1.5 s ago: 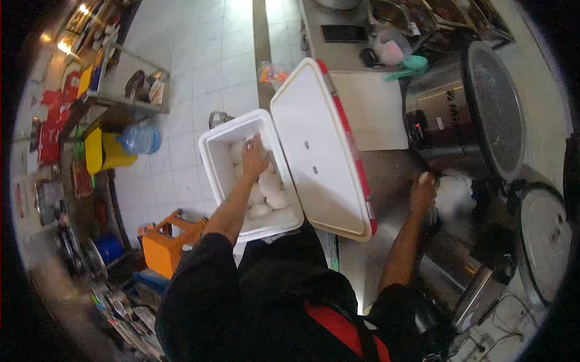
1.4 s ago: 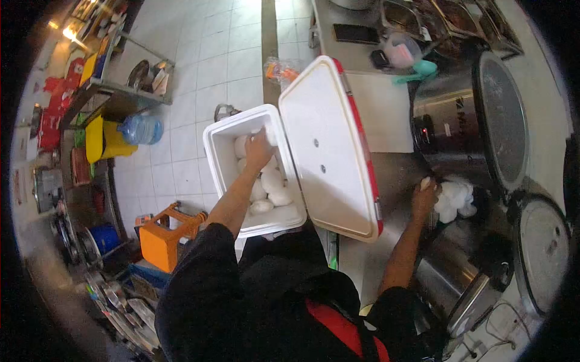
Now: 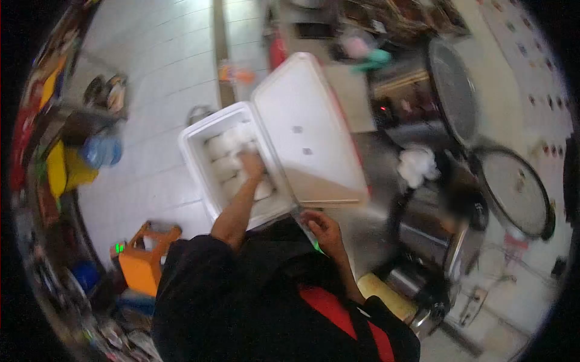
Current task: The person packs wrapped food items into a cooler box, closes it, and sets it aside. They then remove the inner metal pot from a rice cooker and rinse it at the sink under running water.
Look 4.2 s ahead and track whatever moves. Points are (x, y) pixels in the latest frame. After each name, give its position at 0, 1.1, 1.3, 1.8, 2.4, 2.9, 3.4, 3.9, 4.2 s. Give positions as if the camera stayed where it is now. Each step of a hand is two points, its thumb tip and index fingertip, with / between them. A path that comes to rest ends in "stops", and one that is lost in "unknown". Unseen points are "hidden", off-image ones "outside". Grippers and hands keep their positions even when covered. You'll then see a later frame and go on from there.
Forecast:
wrapped white rice ball: hidden (345, 220) (345, 220) (253, 169) (258, 168) (262, 167) hidden hidden hidden
wrapped white rice ball: hidden (414, 178) (414, 178) (414, 178) (407, 166) (404, 197) (212, 147) stops
wrapped white rice ball: hidden hidden hidden hidden hidden hidden (416, 180) (416, 180) (419, 160)
left hand: (253, 147)/(244, 145) (304, 222)/(305, 200) (339, 228)/(335, 207) (260, 169)/(253, 169) (265, 175)/(256, 173) (263, 192)/(260, 184) (230, 203)/(228, 196) (226, 148)/(220, 136) (230, 158)/(227, 150)
right hand: (311, 221)/(309, 211) (337, 233)/(353, 207) (338, 231)/(349, 208) (356, 220)/(357, 208) (401, 165)/(410, 163) (417, 197)/(413, 180) (209, 157)/(206, 143) (380, 203)/(372, 196) (414, 159)/(419, 160)

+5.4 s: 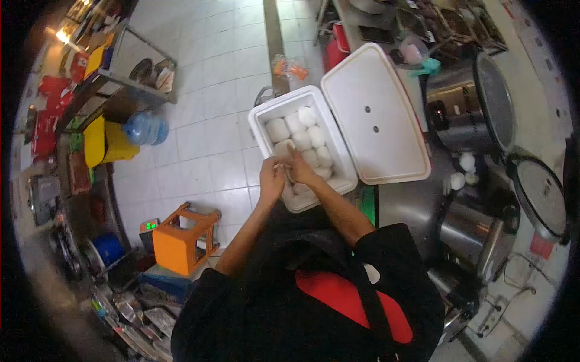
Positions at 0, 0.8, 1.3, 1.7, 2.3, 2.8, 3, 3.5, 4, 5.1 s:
wrapped white rice ball: (457, 181) (459, 173) (454, 207) (295, 168) (303, 170) (300, 170) (303, 170) (298, 171) hidden (299, 171)
wrapped white rice ball: hidden hidden hidden hidden (484, 166) (467, 159) (473, 172) (299, 122) (294, 121) (294, 121)
left hand: (281, 165)/(281, 159) (299, 164)/(291, 153) (302, 169)/(297, 165) (284, 173)/(282, 166) (301, 175)/(296, 162) (304, 176)/(296, 167) (307, 178)/(298, 166) (310, 183)/(301, 170) (296, 141)/(289, 128) (308, 158)/(303, 156)
right hand: (289, 166)/(283, 156) (454, 170)/(457, 173) (460, 214)/(457, 195) (296, 178)/(291, 167) (449, 189)/(446, 188) (467, 154)/(470, 154) (475, 164)/(477, 162) (299, 132)/(306, 113) (354, 188)/(347, 178) (463, 170)/(465, 174)

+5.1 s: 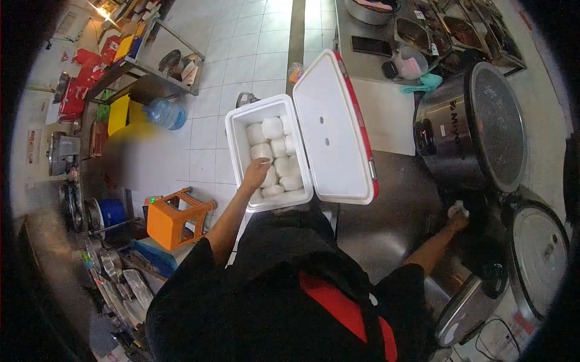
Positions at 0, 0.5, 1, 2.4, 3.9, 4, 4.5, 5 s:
red and white cooler box: (288, 149) (288, 149) (288, 149) (242, 145) (259, 63) (260, 46) outside outside
wrapped white rice ball: (458, 211) (439, 214) (226, 169) hidden hidden hidden hidden hidden
left hand: (269, 164)/(268, 161) (257, 170)/(261, 168) (238, 164)/(255, 170) (223, 99)/(231, 99) (239, 41)/(242, 45) (240, 24)/(241, 31) outside outside
right hand: (457, 208)/(459, 213) (441, 213)/(445, 213) (228, 179)/(235, 163) (219, 167)/(236, 157) (256, 83)/(253, 87) (262, 60)/(262, 64) outside outside

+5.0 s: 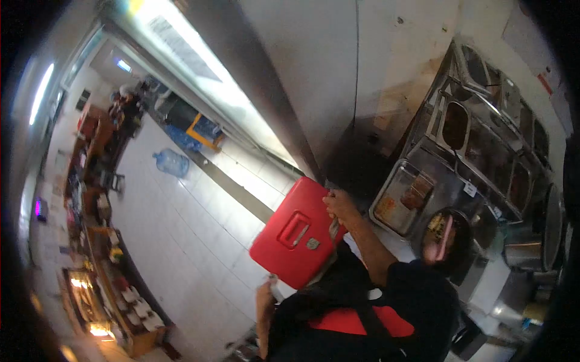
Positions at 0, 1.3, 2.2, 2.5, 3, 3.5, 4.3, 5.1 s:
red and white cooler box: (299, 233) (369, 148) stops
left hand: (274, 280)/(277, 280) (340, 176)/(337, 179) unknown
right hand: (325, 197)/(328, 199) (359, 192)/(360, 191) unknown

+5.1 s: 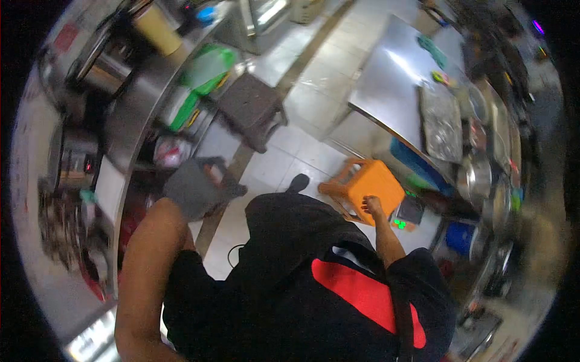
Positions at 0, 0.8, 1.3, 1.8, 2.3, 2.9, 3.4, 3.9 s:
pink plastic scoops: hidden hidden hidden hidden (53, 160) (65, 165) (85, 123) (110, 118)
left hand: outside (173, 249)/(173, 237) (184, 247)/(189, 246) (154, 211)/(159, 211) (105, 195)/(101, 200) (107, 197)/(103, 204) (49, 182)/(50, 182) (81, 140)/(81, 145)
right hand: (362, 197)/(360, 199) (297, 196)/(300, 195) (235, 185)/(236, 184) (190, 167)/(194, 166) (64, 127)/(65, 126) (63, 164)/(64, 162) (81, 122)/(84, 119) (105, 102)/(105, 100)

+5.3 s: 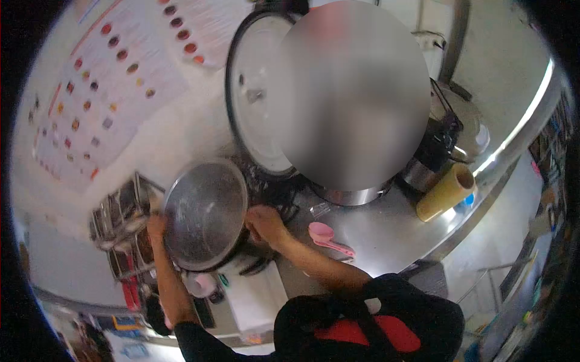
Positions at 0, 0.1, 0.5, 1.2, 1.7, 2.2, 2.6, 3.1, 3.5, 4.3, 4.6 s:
metal inner rice cooker pot: (206, 214) (205, 211) (151, 219) (249, 330) (281, 314) (271, 317) (275, 318) (272, 322) (268, 320) (283, 327) (319, 346)
black power plug: hidden hidden hidden hidden (458, 52) (430, 42) (426, 44) (425, 49) (428, 38) hidden hidden
left hand: (165, 212)/(158, 217) (159, 206)/(153, 212) (86, 236)/(94, 233) (198, 348)/(205, 351) (235, 341)/(240, 339) (235, 340)/(244, 334) (237, 359)/(244, 355) outside/(243, 361) (240, 361)/(238, 356) (221, 341)/(219, 337) (240, 350)/(232, 340)
right hand: (242, 218)/(243, 218) (239, 216)/(242, 217) (203, 220)/(205, 215) (296, 320)/(301, 316) (342, 281)/(336, 276) (419, 44)/(423, 41) (417, 47)/(418, 44) (418, 50)/(422, 48) (430, 44)/(430, 42) (335, 306)/(337, 300) (379, 343)/(378, 338)

